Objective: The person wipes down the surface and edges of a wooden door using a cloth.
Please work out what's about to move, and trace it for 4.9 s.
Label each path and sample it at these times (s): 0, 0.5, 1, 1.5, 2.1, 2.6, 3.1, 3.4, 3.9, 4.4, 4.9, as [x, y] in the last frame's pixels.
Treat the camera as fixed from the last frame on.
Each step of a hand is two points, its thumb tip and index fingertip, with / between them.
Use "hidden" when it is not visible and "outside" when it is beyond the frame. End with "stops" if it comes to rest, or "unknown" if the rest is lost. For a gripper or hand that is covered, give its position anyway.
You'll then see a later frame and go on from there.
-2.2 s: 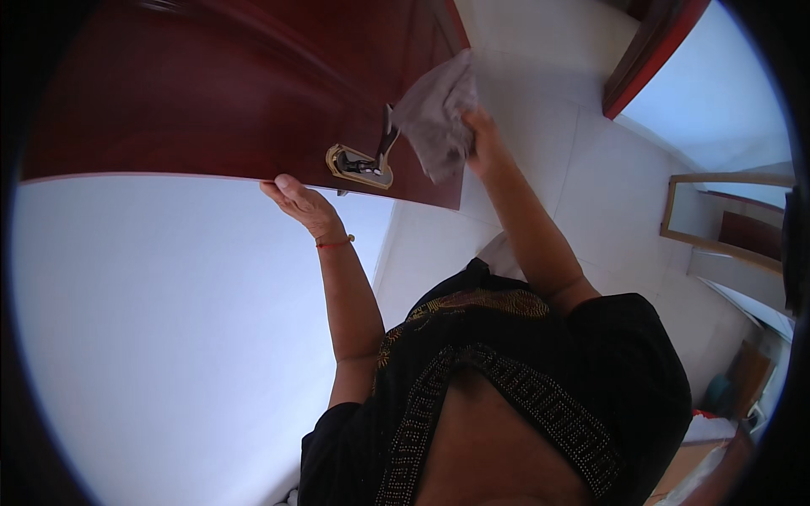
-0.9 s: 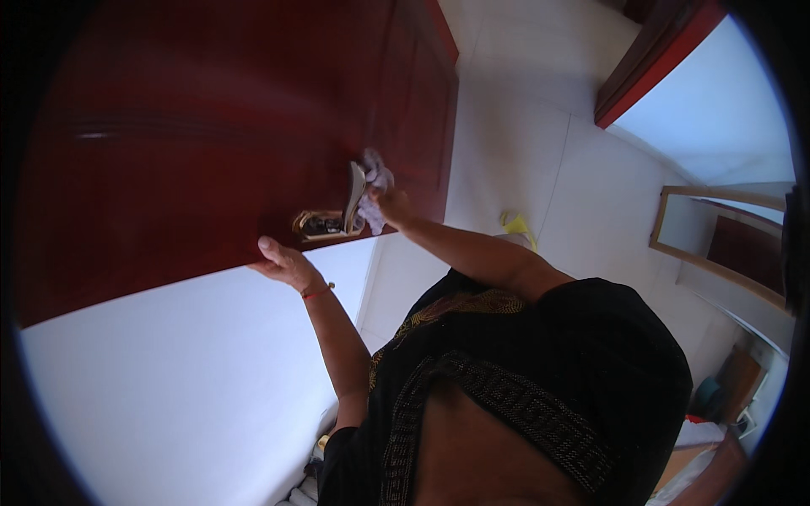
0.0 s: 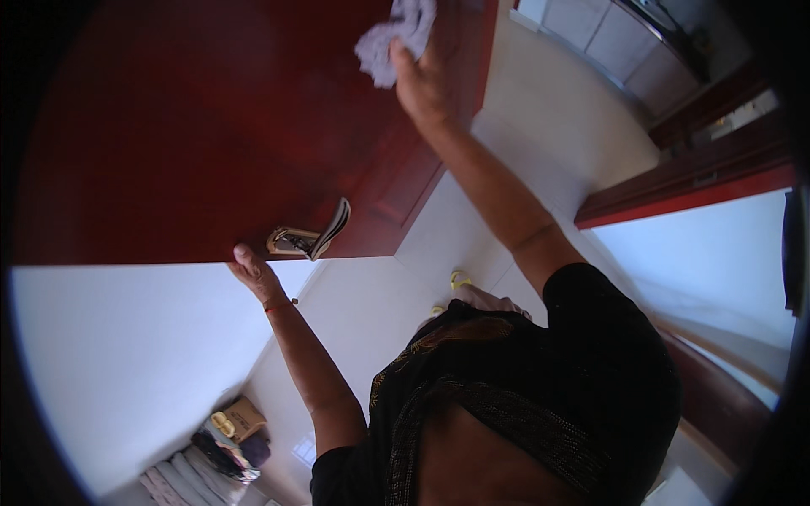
light grey cleaning cloth: [394, 40] [246, 62] [337, 59] [386, 21] [387, 35] [381, 23] outside [455, 40] [434, 128] [425, 80] [421, 97]
left hand: [237, 249]/[225, 233] [241, 251]/[228, 233] [222, 280]/[225, 261] [294, 283]/[296, 273] [243, 280]/[228, 276] [211, 274]/[203, 269] [216, 282]/[201, 281] [222, 278]/[202, 281] unknown
right hand: [389, 45]/[400, 6] [245, 52]/outside [333, 109]/[331, 62] [383, 70]/[375, 19] [375, 68]/[382, 28] [359, 43]/[381, 10] outside [449, 32]/[465, 23] [440, 115]/[443, 113] [427, 77]/[425, 71] [410, 100]/[428, 81]

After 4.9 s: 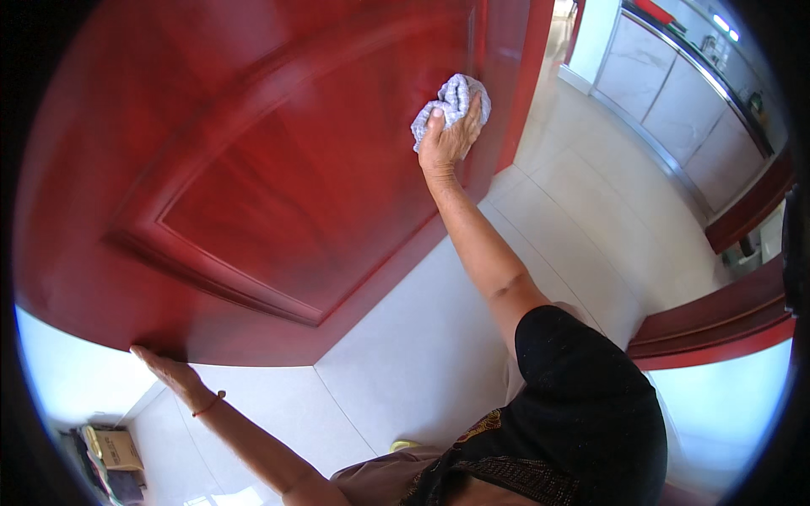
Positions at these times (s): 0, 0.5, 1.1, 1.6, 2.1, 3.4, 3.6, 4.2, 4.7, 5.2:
light grey cleaning cloth: [451, 111] [352, 100] [434, 59] [482, 64] [380, 65] [346, 83] [334, 101] [312, 97] [424, 59] [234, 209]
left hand: [136, 351]/[128, 338] [122, 359]/[116, 339] [124, 362]/[115, 342] [123, 363]/[114, 346] [121, 366]/[114, 351] [122, 365]/[115, 350] [127, 371]/[115, 354] [127, 359]/[126, 337] [126, 358]/[122, 340] [125, 356]/[123, 331]
right hand: [430, 110]/[467, 90] [324, 148]/[336, 89] [396, 69]/[439, 42] [462, 59]/[494, 44] [354, 115]/[372, 45] [318, 165]/[313, 86] [325, 190]/[301, 111] [267, 158]/[310, 69] [399, 63]/[438, 33] [234, 288]/[213, 233]

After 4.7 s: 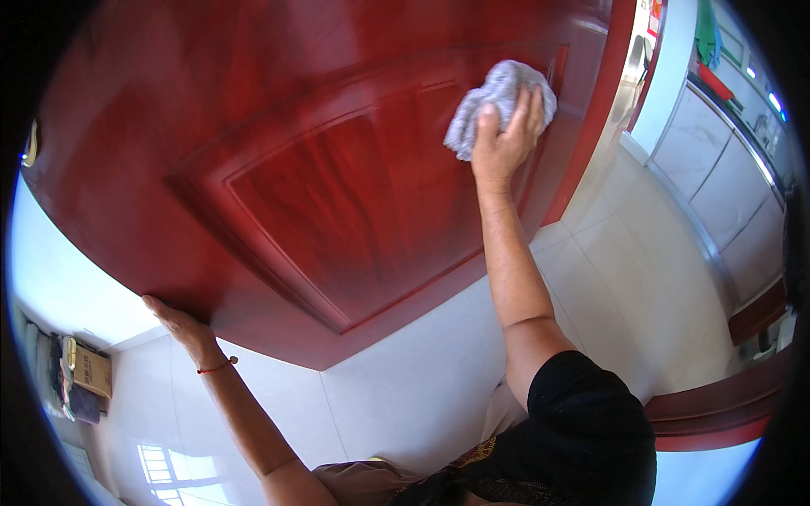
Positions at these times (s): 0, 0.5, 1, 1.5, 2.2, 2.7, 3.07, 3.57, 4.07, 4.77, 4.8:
light grey cleaning cloth: [500, 108] [296, 201] [408, 108] [327, 192] [540, 164] [531, 161] [535, 151] [427, 148] [511, 174] [382, 241] [380, 242]
left hand: [143, 299]/[144, 283] [143, 298]/[148, 275] [146, 296]/[155, 277] [144, 299]/[145, 278] [156, 302]/[157, 279] stops
right hand: [477, 107]/[516, 85] [274, 272]/[270, 216] [373, 123]/[428, 73] [295, 249]/[294, 202] [543, 154]/[562, 160] [541, 152]/[543, 162] [535, 148]/[553, 151] [387, 172]/[428, 133] [488, 186]/[517, 159] [370, 266]/[372, 240] [366, 272]/[363, 251]

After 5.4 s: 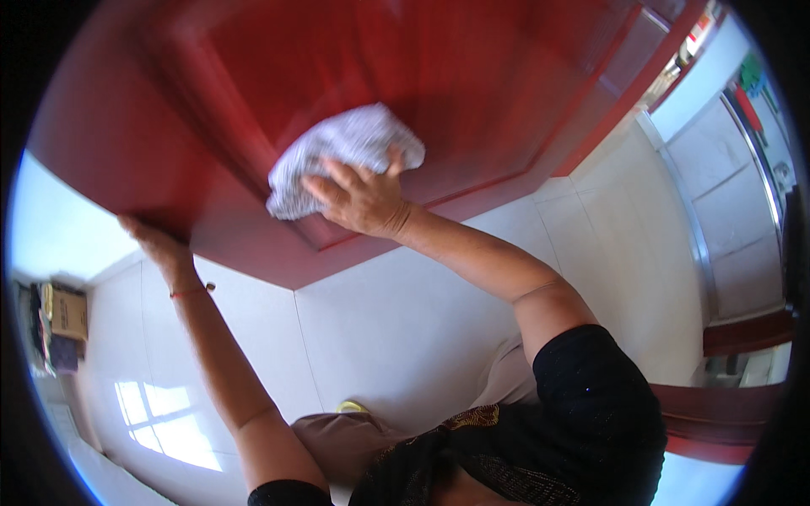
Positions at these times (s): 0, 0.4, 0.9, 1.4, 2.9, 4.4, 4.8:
light grey cleaning cloth: [339, 156] [359, 90] [364, 77] [365, 71] [340, 75] [487, 26] [579, 52]
right hand: [320, 200]/[313, 169] [328, 149]/[320, 105] [325, 137]/[331, 86] [331, 136]/[320, 84] [306, 143]/[315, 77] [437, 50]/[485, 4] [553, 41]/[597, 47]

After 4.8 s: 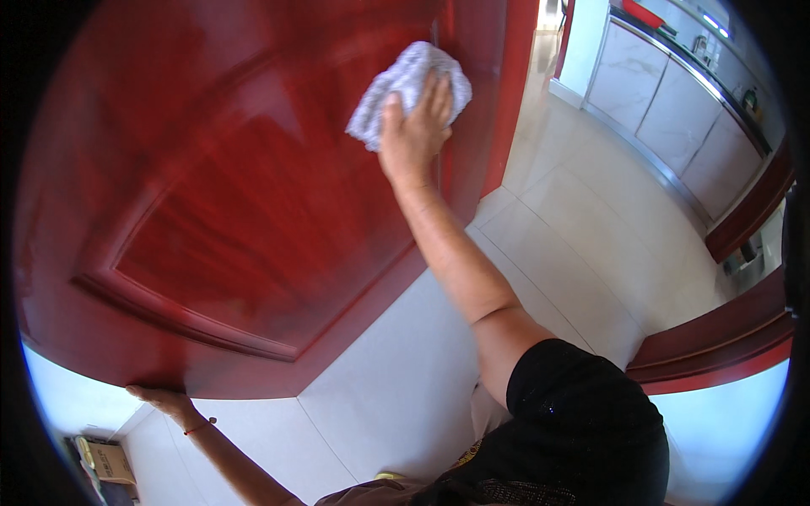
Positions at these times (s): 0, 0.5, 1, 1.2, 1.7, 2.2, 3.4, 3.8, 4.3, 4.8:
light grey cleaning cloth: [409, 94] [304, 168] [422, 107] [376, 132] [381, 130] [373, 113] [232, 272] [410, 32] [158, 260] [441, 86]
right hand: [376, 103]/[427, 74] [280, 228]/[290, 163] [412, 106]/[450, 93] [348, 147]/[395, 113] [345, 147]/[396, 112] [326, 149]/[366, 95] [240, 316]/[211, 289] [371, 31]/[417, 13] [169, 267]/[157, 244] [424, 78]/[462, 80]

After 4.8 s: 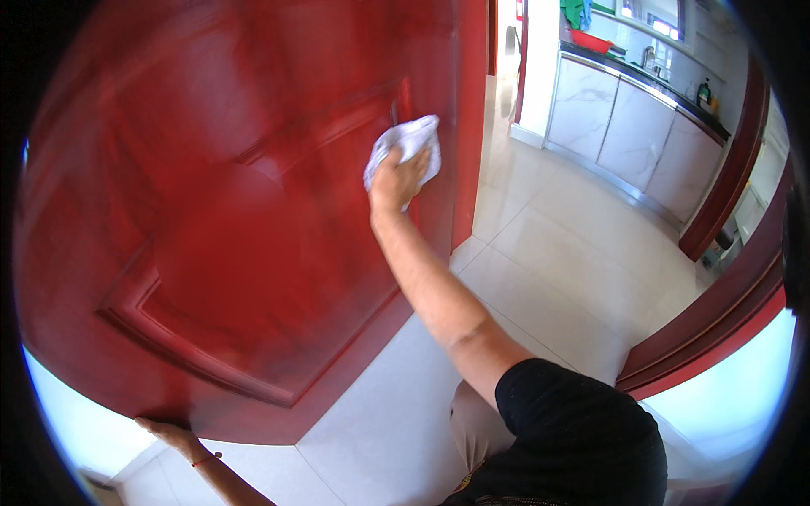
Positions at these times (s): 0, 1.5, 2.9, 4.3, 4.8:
light grey cleaning cloth: [402, 153] [333, 200] [413, 232] [363, 177] [404, 253]
right hand: [388, 148]/[420, 145] [302, 226]/[332, 178] [413, 218]/[431, 219] [348, 194]/[377, 159] [415, 238]/[411, 233]

